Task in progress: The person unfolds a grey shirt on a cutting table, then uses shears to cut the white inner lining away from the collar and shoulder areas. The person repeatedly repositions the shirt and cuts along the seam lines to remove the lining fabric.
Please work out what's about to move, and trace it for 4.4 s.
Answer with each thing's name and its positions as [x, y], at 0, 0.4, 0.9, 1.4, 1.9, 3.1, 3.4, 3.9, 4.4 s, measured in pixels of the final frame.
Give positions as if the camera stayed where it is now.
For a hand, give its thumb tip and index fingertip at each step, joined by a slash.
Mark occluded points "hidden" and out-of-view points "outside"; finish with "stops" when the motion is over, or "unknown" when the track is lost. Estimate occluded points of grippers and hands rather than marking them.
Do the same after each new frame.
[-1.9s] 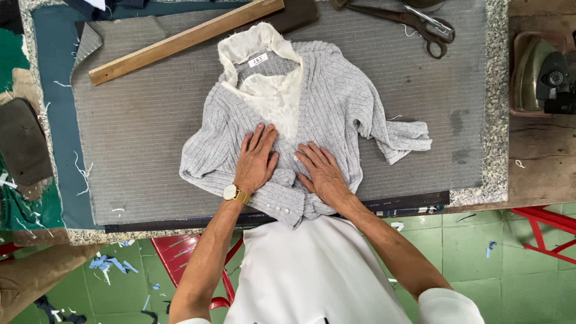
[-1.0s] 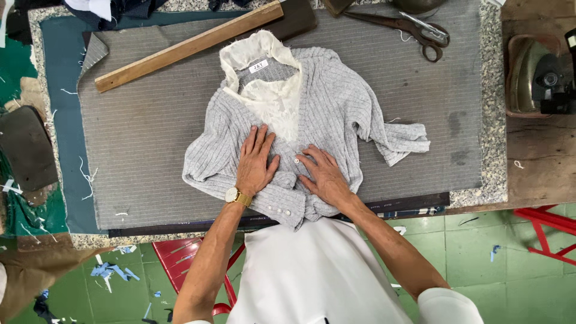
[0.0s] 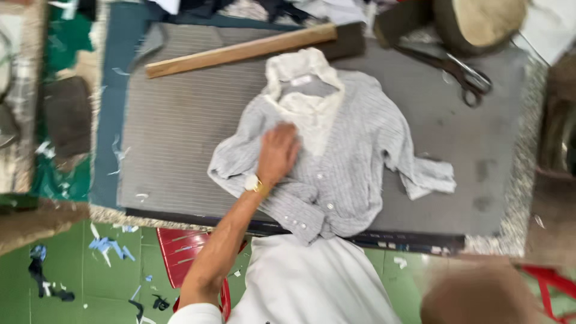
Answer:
left hand: [298, 145]/[298, 129] [294, 125]/[290, 107] [291, 128]/[288, 110] [288, 139]/[290, 126] [293, 142]/[295, 129] [260, 116]/[253, 102] [260, 119]/[256, 106] stops
right hand: [355, 164]/[354, 152] [336, 147]/[334, 129] [356, 146]/[354, 129] [341, 119]/[352, 115] [349, 119]/[350, 119] [329, 81]/[329, 62] [314, 70]/[319, 40] [324, 77]/[321, 68] [333, 89]/[328, 82]

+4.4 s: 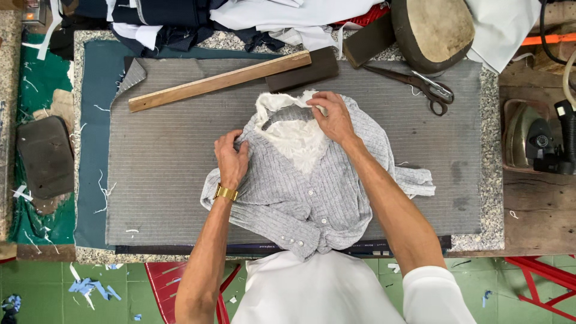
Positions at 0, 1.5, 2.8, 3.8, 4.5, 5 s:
grey knit shirt with white collar: [306, 173] [306, 178] [318, 200] stops
left hand: [246, 144]/[242, 132] [275, 135]/[269, 138] [272, 160]/[273, 153] [258, 133]/[264, 136] [326, 173]/[327, 174] [293, 158]/[300, 160]
right hand: [314, 110]/[308, 104] [318, 118]/[315, 103] [358, 172]/[359, 156] [334, 190]/[334, 176] [338, 183]/[339, 174] [349, 178]/[344, 175]

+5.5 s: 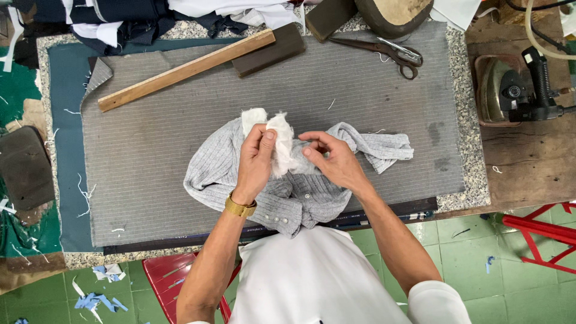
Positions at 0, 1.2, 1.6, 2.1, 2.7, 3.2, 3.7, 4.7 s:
grey knit shirt with white collar: [288, 175] [274, 163] [276, 169] [297, 169] [288, 161] [289, 161] [303, 166] [293, 176]
left hand: [268, 130]/[276, 136] [309, 166]/[317, 157] [316, 186]/[322, 175] [308, 166]/[302, 145] [302, 173]/[310, 162] [302, 175]/[313, 162] [309, 177]/[314, 168] [283, 165]/[270, 157]
right hand: [305, 150]/[302, 139] [303, 136]/[297, 141] [334, 123]/[319, 122] [341, 121]/[321, 117] [347, 126]/[325, 117] [348, 126]/[326, 117] [357, 129]/[352, 119] [286, 156]/[287, 146]

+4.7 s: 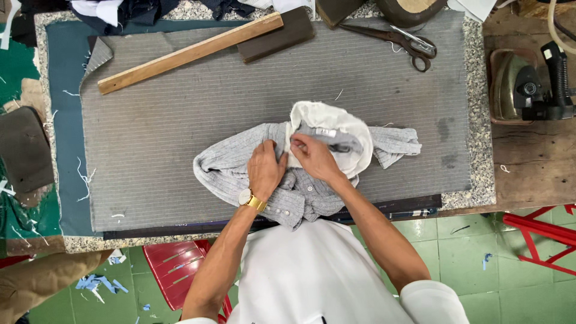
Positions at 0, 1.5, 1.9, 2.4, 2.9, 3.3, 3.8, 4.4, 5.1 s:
left hand: [287, 156]/[274, 148] [285, 161]/[287, 157] [292, 154]/[277, 142] [293, 148]/[292, 140] [298, 159]/[298, 159] [301, 148]/[294, 134] [288, 141]/[293, 147] [289, 151]/[295, 139] [245, 128]/[254, 145]
right hand: [290, 147]/[291, 137] [310, 118]/[304, 121] [326, 127]/[320, 130] [326, 129]/[315, 125] [316, 128]/[316, 119] [314, 144]/[314, 131] [315, 141]/[317, 132] [323, 134]/[326, 117] [325, 127]/[322, 130]

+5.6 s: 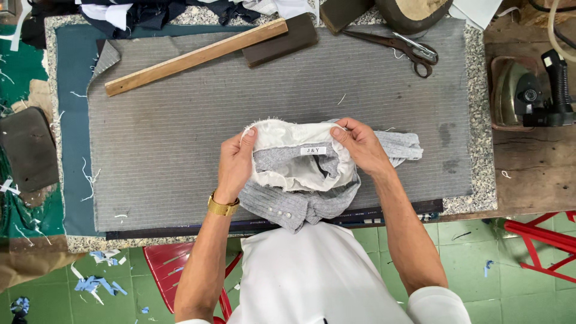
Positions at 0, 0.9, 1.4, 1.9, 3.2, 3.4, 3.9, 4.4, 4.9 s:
left hand: [250, 131]/[256, 150] [291, 162]/[305, 149] [302, 184]/[299, 163] [291, 158]/[288, 148] [284, 158]/[288, 152] [283, 159]/[287, 153] [299, 154]/[290, 142] [277, 156]/[288, 140] [274, 141]/[276, 142]
right hand: [331, 128]/[327, 129] [317, 139]/[301, 168] [316, 145]/[313, 138] [313, 149]/[310, 144] [315, 142]/[320, 135] [315, 142]/[319, 136] [312, 145]/[306, 130] [317, 136]/[311, 145] [307, 147]/[305, 142]

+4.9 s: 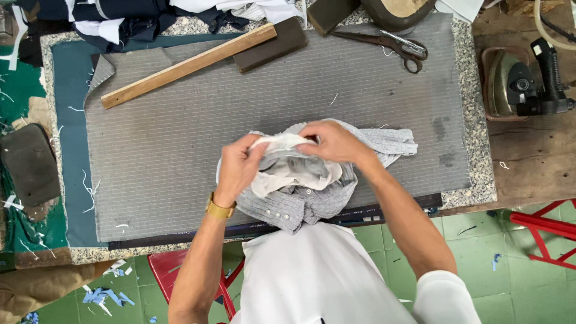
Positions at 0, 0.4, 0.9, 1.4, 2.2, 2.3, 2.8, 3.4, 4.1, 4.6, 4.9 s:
grey knit shirt with white collar: [299, 175] [298, 174] [237, 152] [93, 84] [195, 110] [194, 112] [195, 115] [203, 125] [204, 126] [219, 122] [222, 122]
left hand: [265, 144]/[268, 145] [252, 148]/[258, 145] [38, 119]/[46, 128] [155, 139]/[150, 116] [276, 164]/[273, 145] [270, 161]/[267, 142] [265, 175]/[266, 166] [288, 195]/[274, 195] [295, 85]/[288, 80] [296, 76]/[290, 69] [294, 79]/[292, 70]
right hand: [298, 149]/[296, 143] [303, 123]/[304, 125] [179, 79]/[183, 85] [225, 32]/[220, 33] [312, 143]/[316, 145] [301, 155]/[308, 159] [296, 165]/[297, 167] [310, 169]/[306, 174] [327, 169]/[321, 170] [335, 153]/[341, 151] [335, 156]/[345, 145]

